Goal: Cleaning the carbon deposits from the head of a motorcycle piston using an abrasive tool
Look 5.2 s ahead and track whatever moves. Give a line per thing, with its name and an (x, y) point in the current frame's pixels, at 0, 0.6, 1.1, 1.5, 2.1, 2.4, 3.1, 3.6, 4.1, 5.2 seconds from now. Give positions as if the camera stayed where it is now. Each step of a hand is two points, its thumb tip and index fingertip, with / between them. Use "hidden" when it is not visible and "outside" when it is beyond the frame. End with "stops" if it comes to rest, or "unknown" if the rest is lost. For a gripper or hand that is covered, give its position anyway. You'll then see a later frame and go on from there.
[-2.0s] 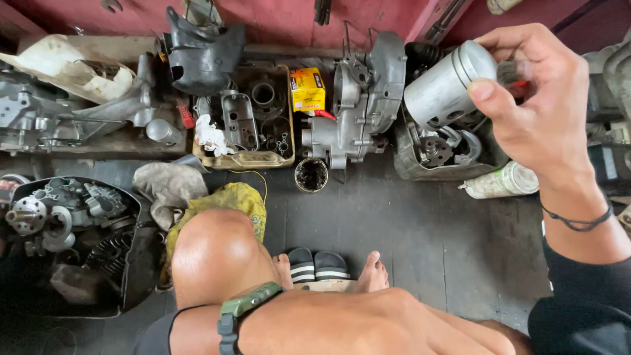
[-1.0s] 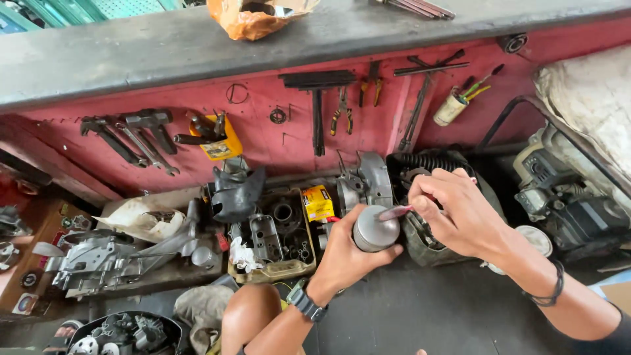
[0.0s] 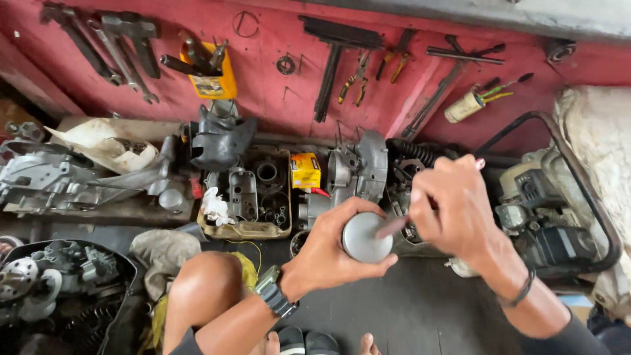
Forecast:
red-handled abrasive scraper tool: (397, 224) (382, 249) (389, 254) (407, 225) (383, 249) (402, 221) (391, 228) (390, 229) (386, 233) (400, 217)
left hand: (395, 261)/(382, 221) (387, 262)/(379, 222) (392, 261)/(386, 228) (392, 270)/(383, 232) (386, 258)/(383, 224) (393, 254)/(383, 218) (391, 252)/(379, 213) (387, 248)/(381, 211) (389, 256)/(379, 218) (391, 255)/(380, 220)
right hand: (414, 191)/(432, 209) (395, 209)/(412, 223) (406, 218)/(424, 233) (416, 205)/(433, 223) (396, 210)/(415, 230) (417, 192)/(428, 206) (404, 196)/(417, 211) (398, 195)/(417, 215) (401, 198)/(418, 215) (418, 190)/(429, 207)

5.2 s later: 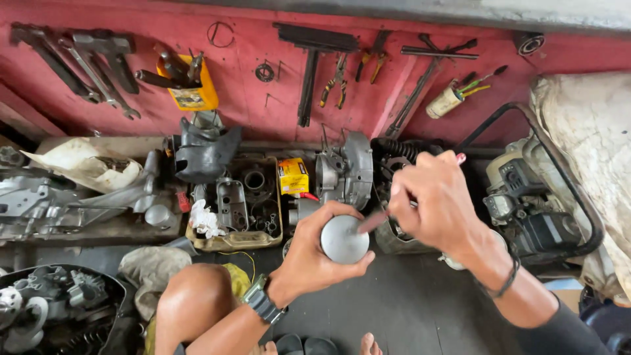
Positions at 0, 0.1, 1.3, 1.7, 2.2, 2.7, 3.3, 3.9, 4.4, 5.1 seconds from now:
red-handled abrasive scraper tool: (380, 217) (369, 245) (364, 242) (380, 207) (381, 210) (381, 211) (382, 232) (369, 248) (365, 248) (377, 232)
right hand: (394, 189)/(407, 204) (384, 203)/(399, 215) (373, 204)/(393, 222) (398, 173)/(417, 195) (398, 177)/(415, 195) (400, 178)/(413, 201) (394, 200)/(411, 213) (380, 211)/(398, 224) (377, 210)/(394, 223) (390, 198)/(409, 212)

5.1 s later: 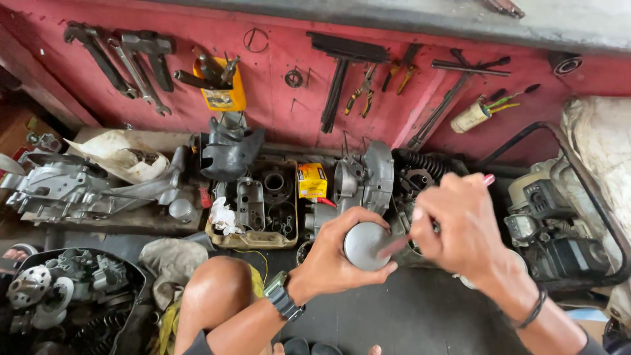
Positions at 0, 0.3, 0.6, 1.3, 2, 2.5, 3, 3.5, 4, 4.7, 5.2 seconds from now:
red-handled abrasive scraper tool: (400, 244) (395, 258) (390, 265) (396, 241) (402, 228) (400, 236) (395, 243) (393, 245) (395, 251) (398, 249) (400, 240)
right hand: (416, 210)/(434, 226) (406, 223)/(425, 238) (404, 228)/(420, 240) (411, 208)/(428, 223) (421, 196)/(437, 215) (415, 203)/(431, 223) (406, 207)/(426, 229) (405, 210)/(423, 230) (404, 216)/(426, 233) (408, 213)/(429, 234) (412, 203)/(432, 224)

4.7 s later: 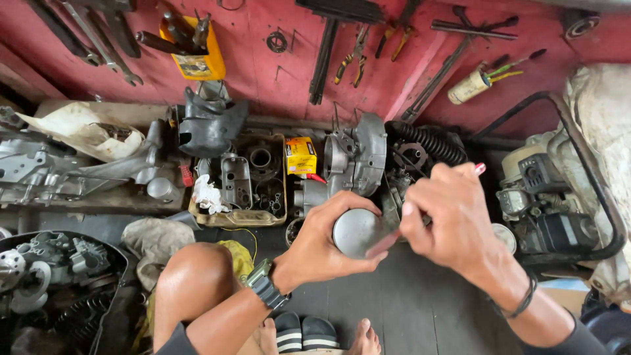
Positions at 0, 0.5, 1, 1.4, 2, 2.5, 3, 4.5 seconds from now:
red-handled abrasive scraper tool: (390, 240) (393, 230) (395, 225) (393, 237) (405, 217) (405, 220) (406, 224) (392, 238)
left hand: (384, 253)/(378, 214) (386, 253)/(381, 214) (387, 255)/(378, 217) (392, 260)/(378, 219) (388, 261)/(378, 220) (387, 264)/(383, 224) (391, 266)/(381, 224) (389, 256)/(382, 217)
right hand: (403, 201)/(424, 222) (407, 190)/(427, 212) (411, 193)/(431, 208) (406, 199)/(429, 215) (429, 182)/(445, 206) (431, 183)/(449, 210) (429, 192)/(445, 212) (406, 199)/(427, 220)

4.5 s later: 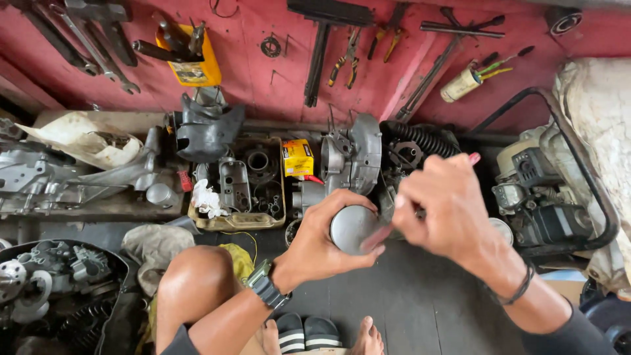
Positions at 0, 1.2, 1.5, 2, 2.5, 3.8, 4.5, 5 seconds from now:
red-handled abrasive scraper tool: (385, 232) (379, 249) (376, 250) (377, 253) (376, 255) (382, 242) (387, 214) (385, 212)
right hand: (396, 193)/(418, 212) (392, 208)/(412, 222) (388, 207)/(410, 222) (392, 211)/(413, 227) (389, 214)/(410, 227) (396, 204)/(417, 220) (402, 175)/(425, 192) (402, 172)/(420, 186)

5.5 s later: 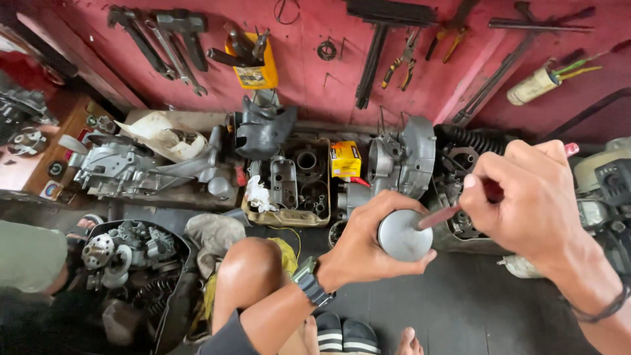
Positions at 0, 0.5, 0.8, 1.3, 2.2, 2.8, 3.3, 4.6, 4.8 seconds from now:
silver metal piston: (404, 236) (405, 233) (407, 234) (406, 231) (427, 253) (425, 244) (427, 229) (413, 234) (412, 233)
red-handled abrasive scraper tool: (445, 214) (446, 216) (450, 219) (447, 217) (444, 269) (451, 226) (454, 214) (450, 216) (441, 235)
left hand: (432, 256)/(423, 216) (433, 256)/(424, 214) (435, 255)/(426, 215) (436, 254)/(425, 213) (456, 277)/(451, 237) (457, 267)/(442, 224) (451, 247)/(447, 208) (444, 253)/(431, 216) (439, 248)/(431, 214)
right hand: (474, 174)/(485, 192) (474, 178)/(485, 196) (472, 183)/(487, 198) (471, 181)/(486, 198) (465, 226)/(482, 240) (474, 188)/(491, 202) (469, 174)/(489, 190) (471, 181)/(489, 195) (455, 197)/(476, 212)

